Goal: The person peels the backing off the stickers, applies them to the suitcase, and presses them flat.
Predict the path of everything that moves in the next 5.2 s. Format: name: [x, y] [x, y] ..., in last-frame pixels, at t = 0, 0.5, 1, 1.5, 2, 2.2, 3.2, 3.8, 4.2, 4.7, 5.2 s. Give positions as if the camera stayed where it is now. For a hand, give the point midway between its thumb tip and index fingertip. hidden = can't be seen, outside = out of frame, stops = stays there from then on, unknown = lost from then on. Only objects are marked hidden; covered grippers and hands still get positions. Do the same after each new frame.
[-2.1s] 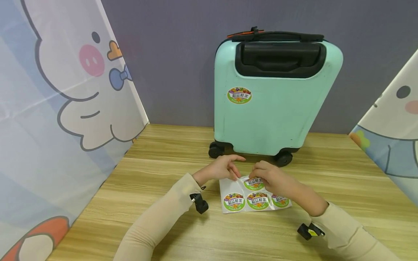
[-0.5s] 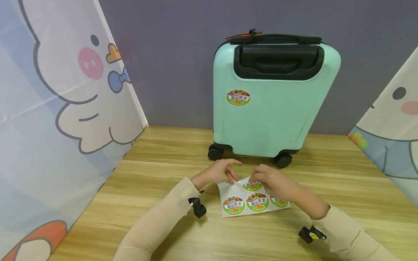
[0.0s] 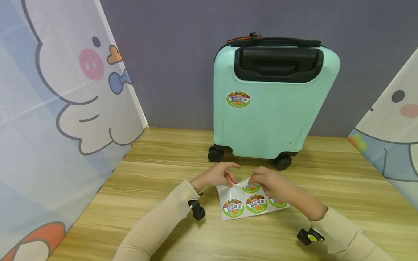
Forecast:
oval fruit sticker: [251, 187] [252, 187] [253, 186] [255, 184] [256, 183] [257, 182] [256, 176] [256, 174] [256, 173] [256, 171] [255, 165]
left hand: [238, 179] [238, 181] [238, 181] [236, 181] [235, 181] [236, 180] [247, 178] [247, 177] [246, 174] [245, 171] [245, 164]
right hand: [256, 186] [257, 187] [257, 187] [259, 186] [259, 183] [259, 181] [259, 176] [257, 173] [259, 170] [260, 166] [259, 159]

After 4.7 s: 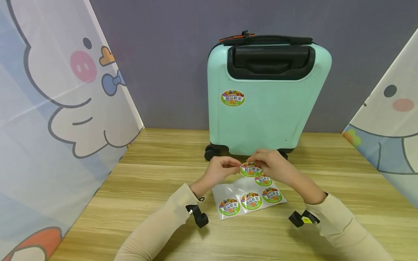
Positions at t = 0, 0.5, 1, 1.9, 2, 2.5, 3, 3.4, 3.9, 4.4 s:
oval fruit sticker: [251, 169] [250, 164] [250, 157] [253, 147] [253, 145] [254, 137] [254, 131] [255, 125] [257, 118] [258, 109]
left hand: [241, 169] [241, 163] [240, 157] [243, 145] [243, 143] [244, 136] [245, 130] [245, 126] [247, 121] [249, 114]
right hand: [255, 165] [254, 157] [254, 151] [258, 139] [258, 137] [258, 129] [259, 121] [264, 115] [267, 109] [270, 103]

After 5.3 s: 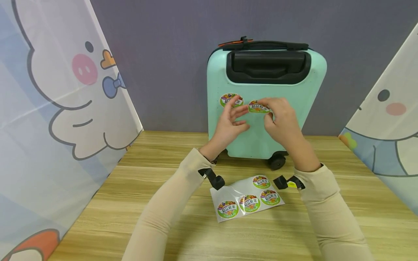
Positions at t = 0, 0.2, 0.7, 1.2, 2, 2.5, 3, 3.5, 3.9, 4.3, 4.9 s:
left hand: [245, 108] [245, 108] [245, 108] [244, 108] [241, 107] [254, 112] [250, 100] [241, 107] [237, 114] [239, 129] [244, 151]
right hand: [267, 106] [267, 106] [267, 106] [277, 99] [274, 100] [277, 101] [271, 101] [274, 98] [275, 103] [269, 118] [265, 142]

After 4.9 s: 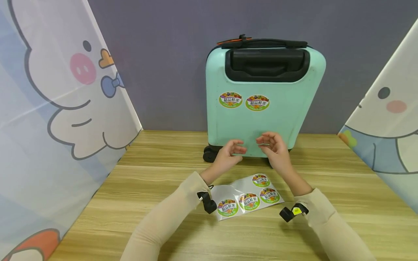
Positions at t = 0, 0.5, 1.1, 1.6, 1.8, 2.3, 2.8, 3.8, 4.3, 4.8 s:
white sticker backing sheet: [246, 196] [246, 196] [246, 196] [246, 196] [246, 196] [245, 200] [243, 200] [239, 202] stops
left hand: [244, 150] [248, 166] [251, 176] [252, 178] [253, 177] stops
right hand: [264, 141] [261, 155] [260, 171] [262, 180] [261, 182] [261, 183] [258, 184] [253, 186] stops

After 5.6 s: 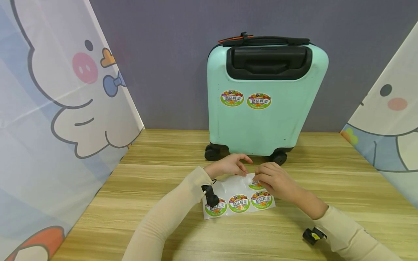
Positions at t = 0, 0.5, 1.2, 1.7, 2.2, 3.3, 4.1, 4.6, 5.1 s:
oval fruit sticker: [257, 183] [257, 183] [256, 183] [259, 187] [260, 187] [253, 176] [250, 171] [249, 170] [247, 168]
left hand: [251, 171] [250, 171] [248, 170] [246, 171] [246, 171] [244, 172] [241, 171] stops
right hand: [257, 184] [260, 182] [261, 183] [261, 183] [260, 183] [256, 172] [255, 167] stops

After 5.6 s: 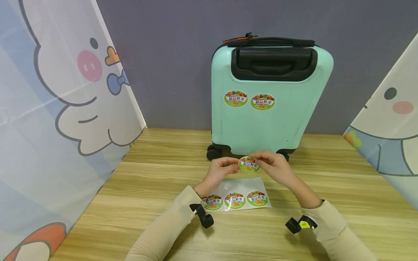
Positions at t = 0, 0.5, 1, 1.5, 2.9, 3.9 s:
oval fruit sticker: [249, 165] [247, 159] [247, 151] [247, 146] [265, 135] [279, 127]
left hand: [240, 165] [239, 159] [238, 152] [238, 146] [257, 133] [272, 127]
right hand: [254, 161] [253, 154] [253, 145] [253, 138] [275, 126] [290, 120]

